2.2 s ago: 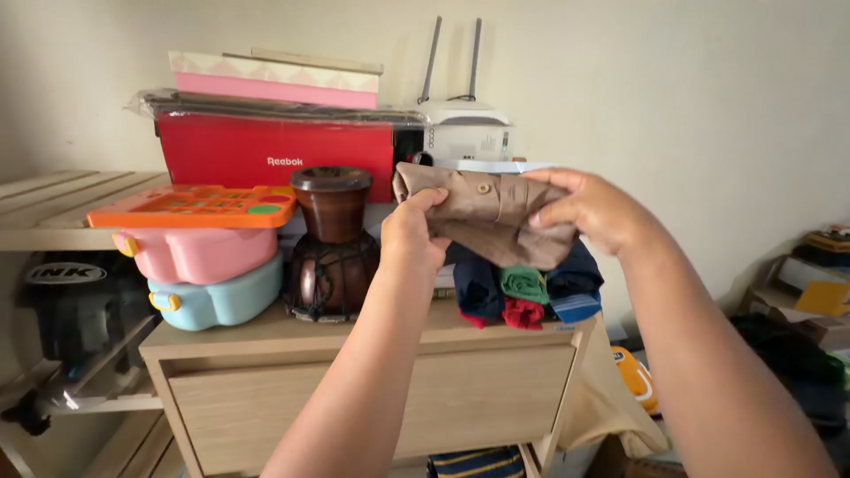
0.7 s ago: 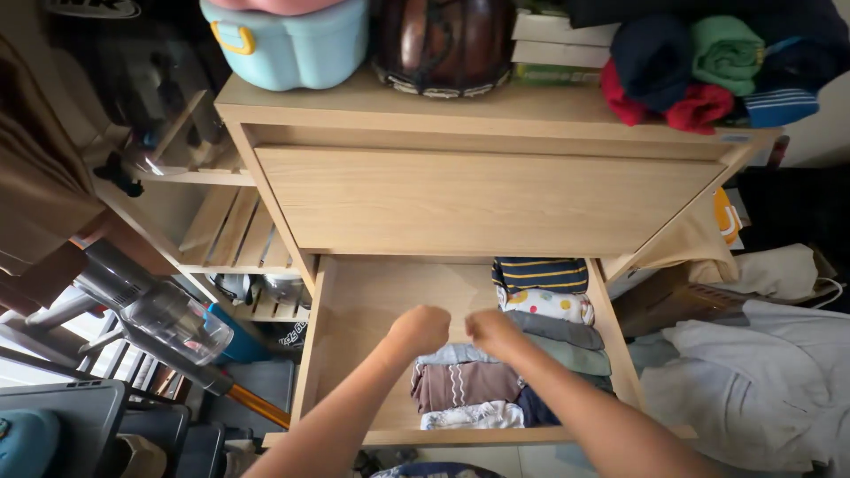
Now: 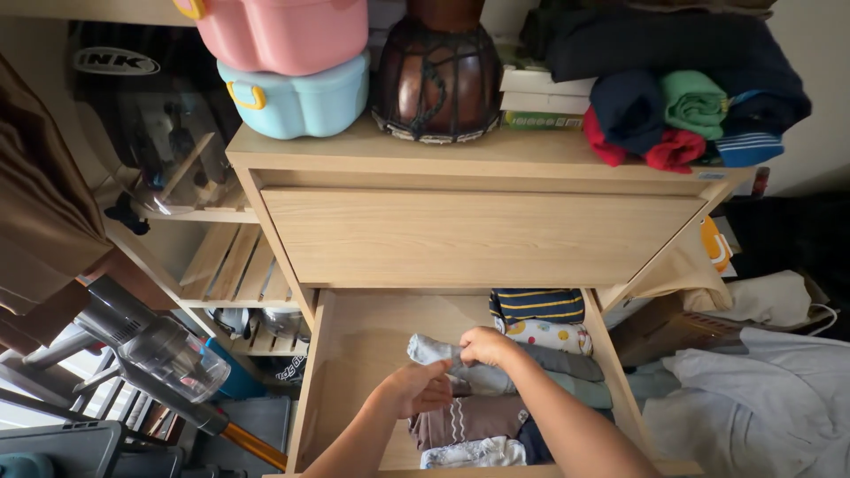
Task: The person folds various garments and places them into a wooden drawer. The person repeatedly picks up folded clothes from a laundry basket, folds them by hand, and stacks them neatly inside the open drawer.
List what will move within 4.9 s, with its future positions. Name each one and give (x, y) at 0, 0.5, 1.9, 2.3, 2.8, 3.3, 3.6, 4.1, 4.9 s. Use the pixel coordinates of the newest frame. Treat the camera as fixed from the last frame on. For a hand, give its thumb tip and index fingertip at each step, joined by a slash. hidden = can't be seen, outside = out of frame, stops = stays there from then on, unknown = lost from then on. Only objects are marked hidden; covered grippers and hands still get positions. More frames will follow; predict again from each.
light gray rolled garment: (460, 364) (469, 309) outside stops
mauve garment with white wavy trim: (467, 420) (467, 420) (467, 420) (467, 420) (461, 412) (498, 375) (619, 344) outside outside
left hand: (449, 361)/(448, 385) (444, 285)/(450, 284) (594, 97)/(588, 86) (461, 325)/(462, 327) (450, 405)/(445, 419) (485, 311)/(492, 315) (539, 259)/(544, 241) outside outside
right hand: (467, 362)/(465, 356) (502, 357)/(491, 307) (683, 108)/(665, 77) (478, 411)/(466, 390) (479, 422)/(470, 392) (482, 346)/(470, 337) (594, 313)/(551, 290) outside outside

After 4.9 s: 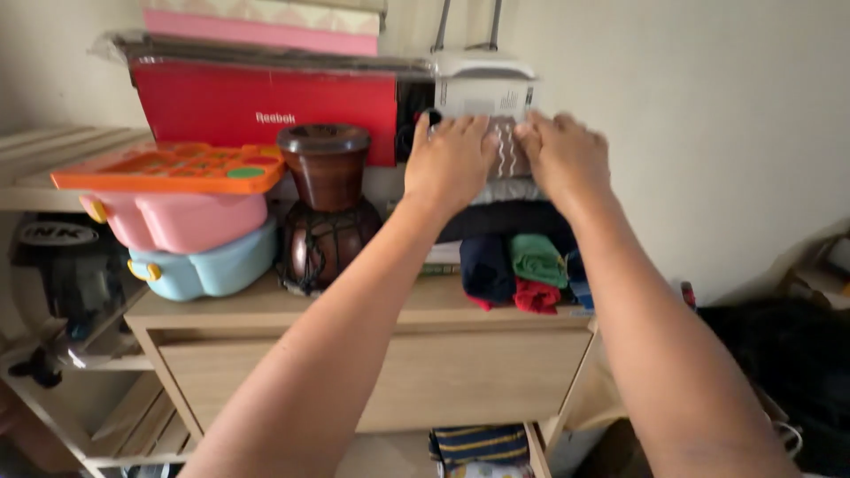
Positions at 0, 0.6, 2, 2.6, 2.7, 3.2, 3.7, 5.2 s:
left hand: (490, 143)/(479, 123) (401, 435)/(397, 435) outside outside outside outside outside outside
right hand: (523, 132)/(530, 120) (425, 468)/(426, 475) outside unknown

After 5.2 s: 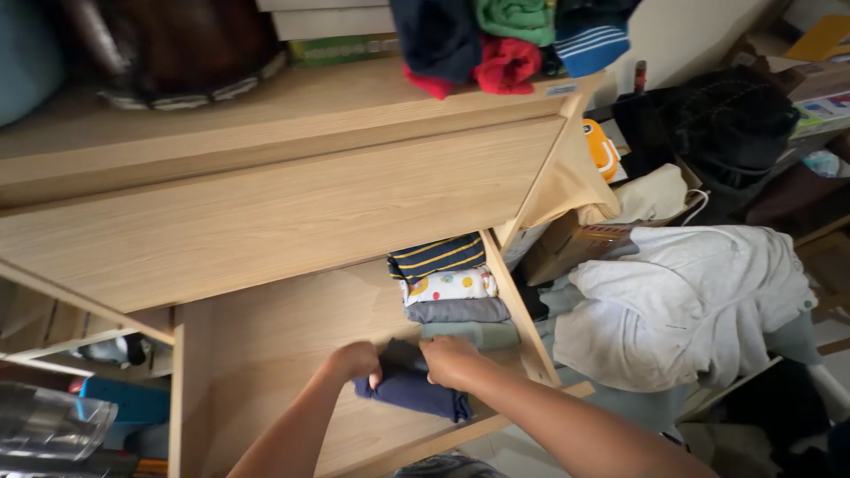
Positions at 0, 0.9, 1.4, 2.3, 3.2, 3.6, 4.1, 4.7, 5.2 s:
navy and charcoal rolled garments: (414, 385) (460, 303) (671, 340) outside hidden hidden hidden hidden outside
sage green folded garment: (471, 335) (471, 335) (471, 335) (471, 335) (471, 335) (471, 335) (453, 370) (507, 352) (745, 467)
slate gray folded garment: (457, 311) (457, 311) (457, 311) (457, 311) (457, 311) (445, 315) (467, 340) (545, 327) (755, 429)
left hand: (373, 385)/(372, 378) (459, 303)/(462, 290) (681, 335)/(691, 326) outside (538, 313)/(538, 320) (442, 363)/(445, 369) (444, 347)/(446, 353) (498, 304)/(512, 304) (729, 404)/(717, 382)
right hand: (432, 380)/(430, 356) (476, 291)/(469, 280) (670, 337)/(710, 308) outside (558, 307)/(552, 306) (477, 332)/(471, 308) (449, 351)/(460, 338) (530, 320)/(521, 289) (764, 411)/(768, 381)

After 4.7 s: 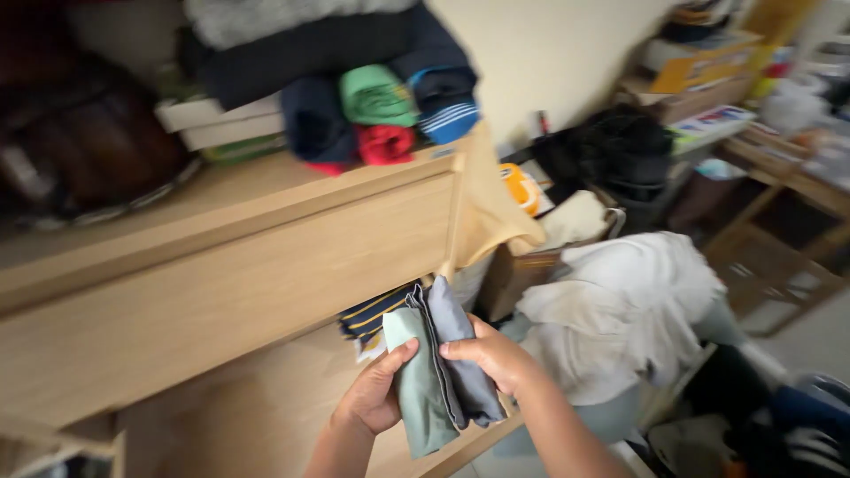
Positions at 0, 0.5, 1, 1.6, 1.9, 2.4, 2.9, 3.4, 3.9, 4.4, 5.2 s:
sage green folded garment: (417, 382) (623, 433) outside outside outside outside outside outside outside outside outside
slate gray folded garment: (460, 352) (647, 401) outside outside outside outside stops
left hand: (412, 340)/(431, 338) (609, 381)/(605, 364) outside outside outside/(845, 375) outside outside outside outside (531, 357)/(524, 359) (393, 352)/(405, 372)
right hand: (444, 349)/(437, 322) (638, 379)/(644, 353) outside outside outside outside outside outside outside (561, 364)/(556, 341) (399, 369)/(405, 360)

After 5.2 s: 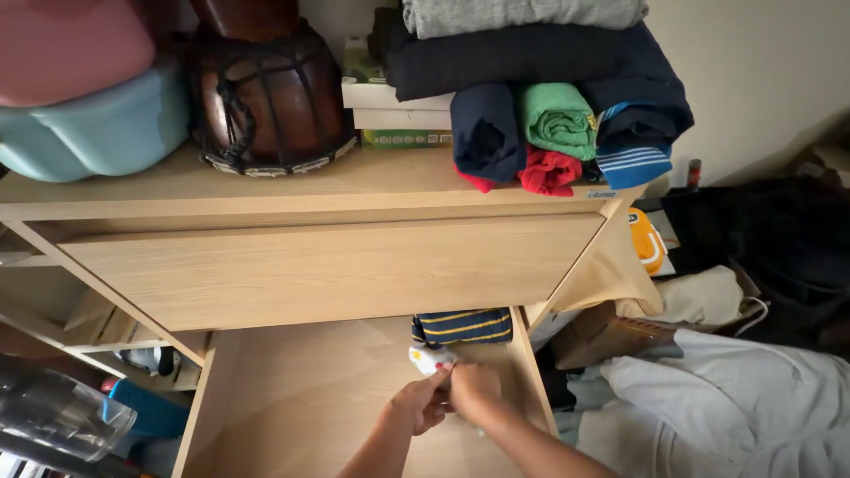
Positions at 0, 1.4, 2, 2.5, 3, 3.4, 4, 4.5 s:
white garment with colorful print: (436, 362) (433, 402) (652, 477) outside outside outside outside outside
navy garment with yellow stripes: (462, 327) (509, 386) outside outside hidden outside outside hidden
left hand: (452, 362)/(456, 386) (434, 380)/(441, 378) outside outside outside outside outside outside
right hand: (452, 381)/(460, 374) (521, 386)/(507, 369) outside outside unknown

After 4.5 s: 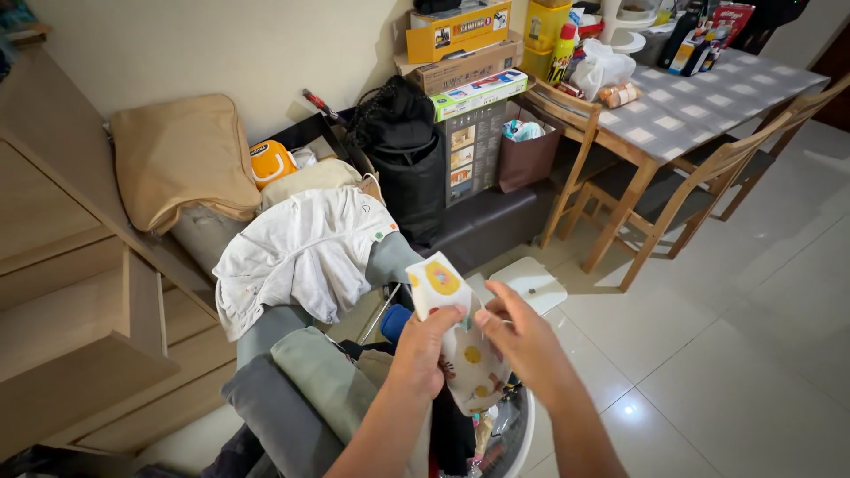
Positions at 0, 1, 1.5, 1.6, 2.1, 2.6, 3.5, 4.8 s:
white garment with colorful print: (458, 332) (483, 351) hidden hidden hidden hidden hidden hidden
left hand: (458, 307)/(459, 290) (381, 332)/(390, 337) outside outside outside outside outside outside
right hand: (487, 318)/(494, 291) (493, 360)/(492, 342) (229, 415)/(241, 391) (116, 461)/(133, 431) outside (9, 444)/(23, 439) outside outside

